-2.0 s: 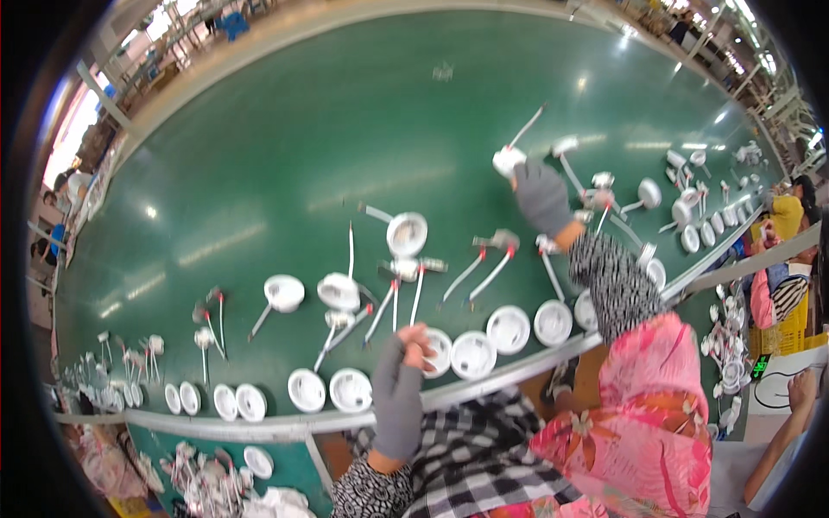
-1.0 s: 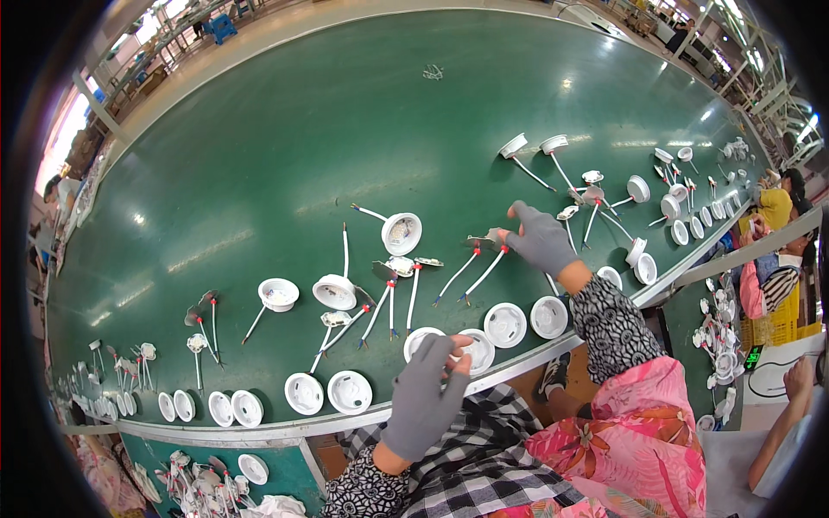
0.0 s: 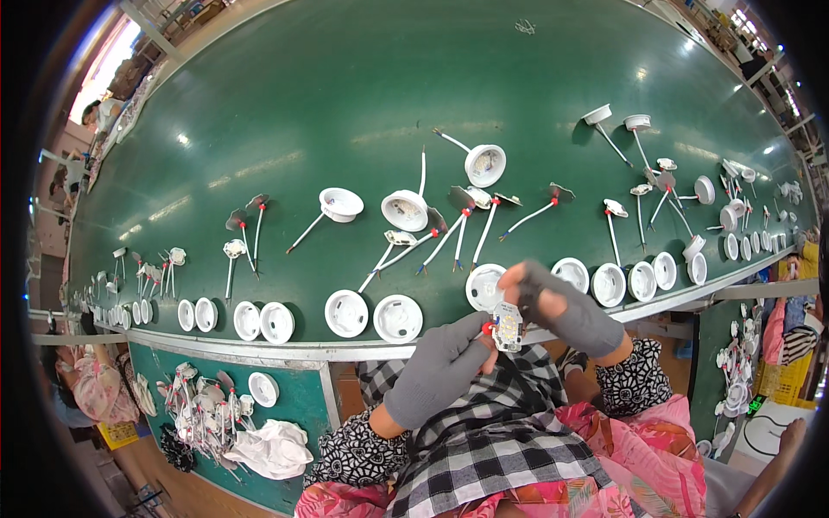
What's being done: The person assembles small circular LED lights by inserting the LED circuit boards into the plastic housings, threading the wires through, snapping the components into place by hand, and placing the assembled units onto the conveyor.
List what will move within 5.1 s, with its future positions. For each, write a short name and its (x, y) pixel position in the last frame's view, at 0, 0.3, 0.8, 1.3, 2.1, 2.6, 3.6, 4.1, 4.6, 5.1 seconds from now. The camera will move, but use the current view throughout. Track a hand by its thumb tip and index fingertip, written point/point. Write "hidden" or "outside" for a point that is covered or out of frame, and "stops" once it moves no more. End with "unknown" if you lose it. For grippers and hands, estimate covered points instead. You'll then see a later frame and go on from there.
LED circuit board with white wire and red grommet: (506, 326) (514, 341) (517, 338) (519, 341) (549, 325) (527, 345) (576, 329) (612, 314) (510, 325) (558, 364)
round white plastic housing: (531, 297) (531, 297) (531, 297) (531, 297) (531, 297) (531, 297) (531, 297) (532, 305) (471, 344) (391, 372)
left hand: (492, 341)/(493, 348) (490, 348)/(498, 362) (491, 349)/(491, 360) (492, 361)/(485, 358) (444, 368)/(449, 367) (416, 382)/(418, 355) (496, 342)/(491, 300) (523, 330)/(539, 277) (487, 394)/(446, 283) (384, 429)/(405, 331)
right hand: (532, 300)/(505, 283) (508, 348)/(502, 344) (507, 354)/(510, 348) (506, 356)/(505, 353) (539, 339)/(530, 339) (528, 361)/(519, 359) (583, 319)/(568, 314) (633, 302)/(619, 307) (514, 318)/(497, 302) (541, 379)/(527, 371)

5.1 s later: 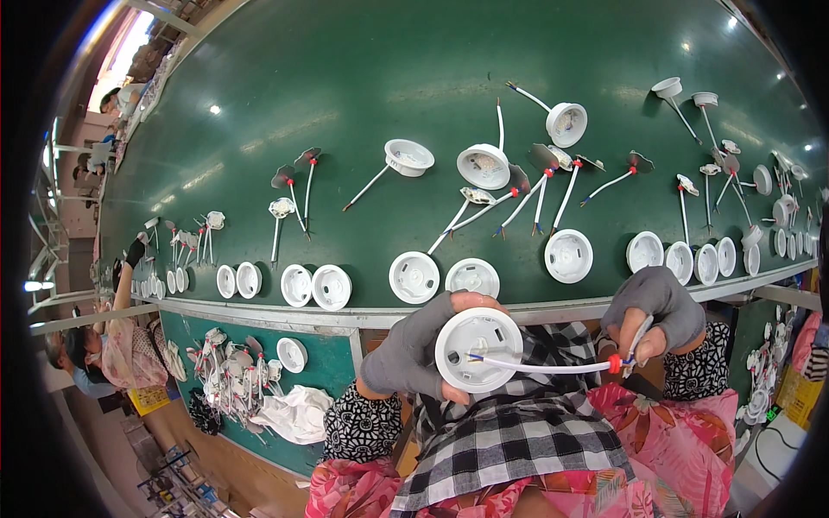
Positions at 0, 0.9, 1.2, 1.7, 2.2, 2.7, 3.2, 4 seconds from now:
LED circuit board with white wire and red grommet: (636, 344) (530, 334) (517, 336) (504, 321) (485, 330) (493, 321) (484, 324) (464, 316)
round white plastic housing: (478, 350) (500, 339) (493, 337) (480, 312) (470, 321) (467, 317) (452, 323) (455, 300)
left hand: (467, 416)/(491, 301) (497, 398)/(500, 305) (497, 390)/(491, 297) (498, 356)/(469, 278) (491, 370)/(457, 286) (487, 369)/(453, 285) (484, 361)/(437, 291) (476, 334)/(419, 269)
right hand: (641, 364)/(624, 354) (549, 342)/(554, 327) (537, 346)/(541, 323) (515, 347)/(514, 309) (511, 352)/(489, 316) (499, 354)/(498, 318) (489, 361)/(485, 297) (473, 344)/(473, 299)

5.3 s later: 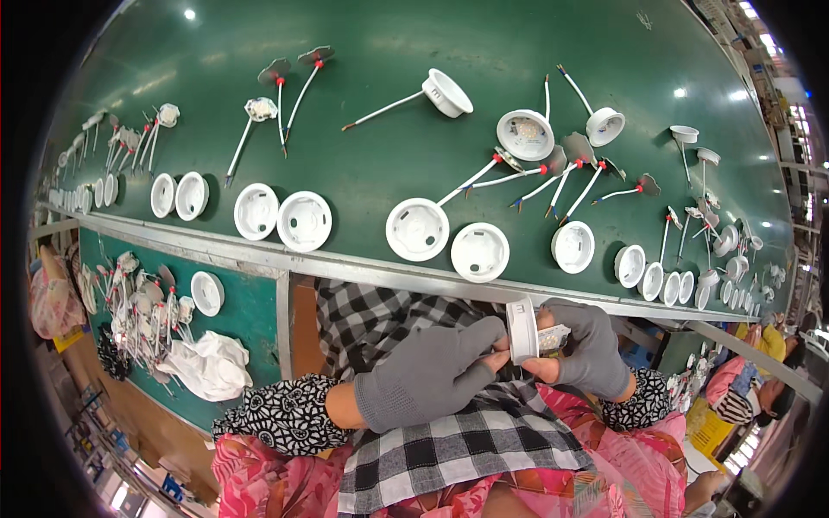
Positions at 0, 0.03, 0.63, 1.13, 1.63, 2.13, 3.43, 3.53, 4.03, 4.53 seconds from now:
LED circuit board with white wire and red grommet: (551, 339) (550, 342) (542, 347) (538, 366) (533, 385) hidden (434, 323) (435, 321) (434, 329) (431, 318)
round white plastic housing: (523, 332) (522, 336) (511, 347) (512, 374) (513, 386) (478, 353) (438, 321) (438, 320) (436, 328) (433, 316)
left hand: (493, 360)/(493, 345) (494, 365)/(493, 352) (492, 381)/(494, 367) (489, 393)/(492, 373) (479, 398)/(483, 389) (451, 364)/(455, 353) (401, 328)/(409, 311) (400, 326)/(411, 309) (392, 326)/(398, 314) (391, 312)/(402, 301)
right hand: (523, 369)/(524, 343) (522, 372)/(524, 348) (520, 380)/(521, 354) (516, 401)/(488, 342) (508, 414)/(491, 368) (477, 386)/(472, 318) (468, 325)/(480, 301) (468, 325)/(479, 298) (463, 322)/(490, 292) (458, 309)/(447, 290)

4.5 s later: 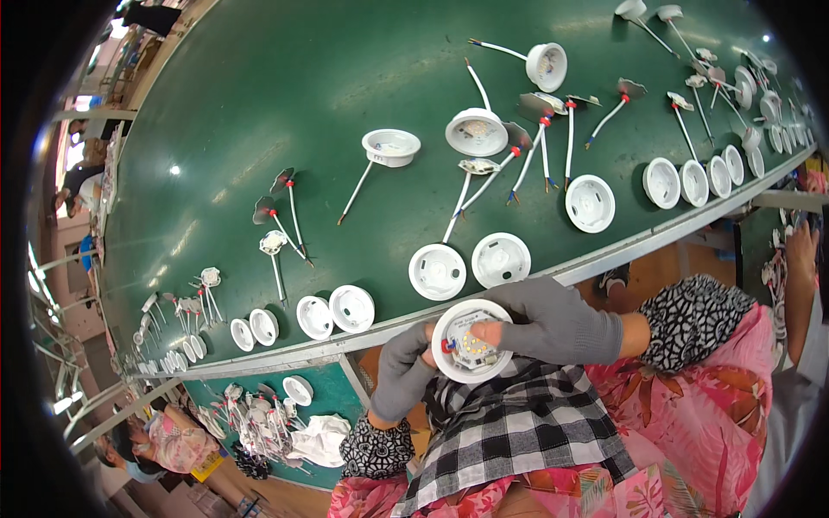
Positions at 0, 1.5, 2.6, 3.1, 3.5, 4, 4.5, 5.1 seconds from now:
LED circuit board with white wire and red grommet: (471, 343) (466, 338) (458, 344) (455, 349) (452, 350) (444, 344) (442, 347) (440, 352)
round white plastic housing: (473, 341) (466, 338) (460, 346) (457, 351) (452, 351) (444, 344) (442, 347) (441, 353)
left hand: (438, 351)/(449, 336) (451, 349)/(437, 299) (458, 359)/(440, 306) (440, 347)/(445, 309) (436, 350)/(444, 312) (425, 344)/(429, 308) (424, 346)/(431, 309) (421, 350)/(434, 316)
right hand: (479, 333)/(475, 315) (470, 330)/(475, 319) (465, 340)/(464, 319) (460, 344)/(461, 325) (459, 345)/(454, 323) (457, 338)/(458, 320) (452, 337)/(450, 327) (444, 344)/(443, 327)

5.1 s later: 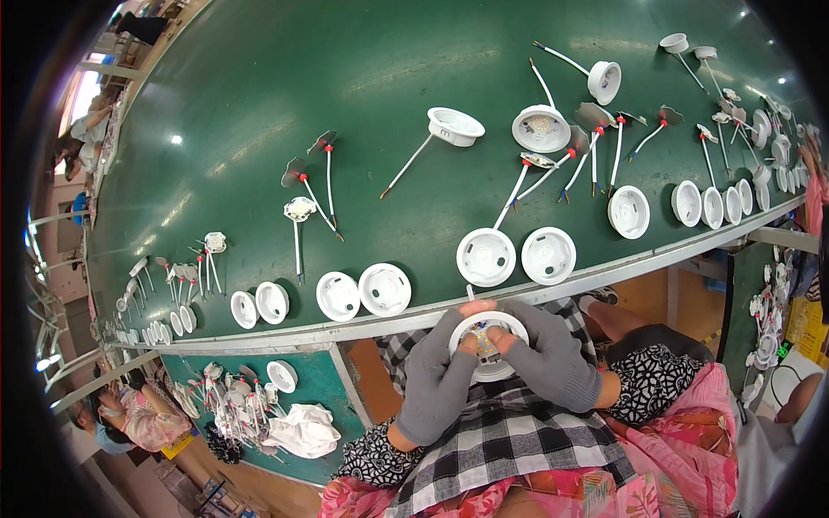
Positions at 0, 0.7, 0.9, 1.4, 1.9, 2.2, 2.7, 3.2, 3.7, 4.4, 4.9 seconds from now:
LED circuit board with white wire and red grommet: (487, 343) (486, 344) (482, 336) (471, 323) (475, 326) (474, 328) (477, 330) (467, 313) (461, 319) (477, 302) (490, 288)
round white plastic housing: (488, 344) (486, 347) (483, 339) (472, 325) (476, 329) (476, 331) (478, 333) (468, 316) (462, 322) (600, 265) (493, 289)
left hand: (469, 340)/(483, 306) (478, 339)/(487, 302) (475, 332)/(482, 294) (474, 328)/(472, 279) (474, 328)/(475, 280) (456, 325)/(460, 295) (462, 325)/(466, 297) (452, 303)/(463, 280) (455, 325)/(457, 289) (353, 372)/(361, 332) (390, 362)/(375, 309)
right hand: (495, 334)/(487, 318) (488, 329)/(482, 317) (487, 322)/(478, 307) (484, 312)/(477, 298) (480, 317)/(477, 305) (486, 318)/(486, 310) (488, 313)/(489, 312) (477, 295)/(479, 287) (466, 313)/(469, 305) (580, 259)/(570, 280) (495, 269)/(494, 255)

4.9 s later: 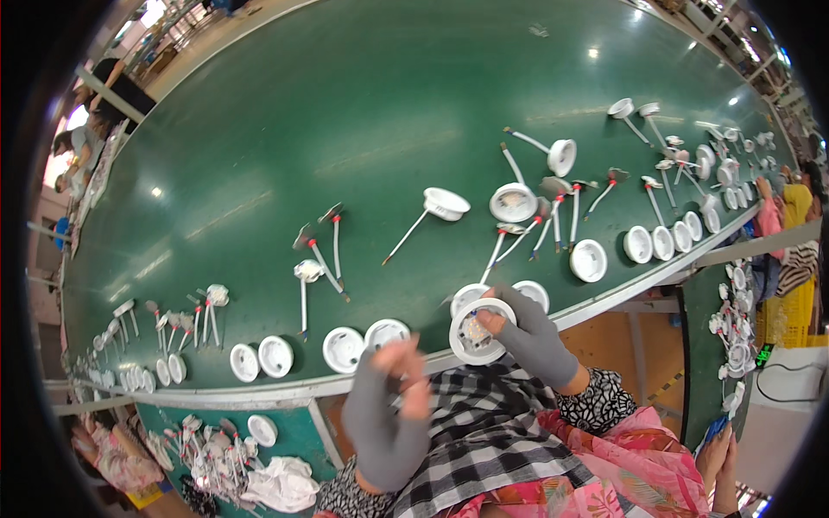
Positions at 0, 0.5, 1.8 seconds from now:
LED circuit board with white wire and red grommet: (479, 330) (433, 354) hidden
round white plastic housing: (482, 330) (435, 355) (446, 178)
left hand: (418, 379)/(403, 341) (425, 353)/(426, 324) (438, 166)/(452, 158)
right hand: (483, 314)/(480, 305) (443, 339)/(442, 336) (479, 184)/(483, 164)

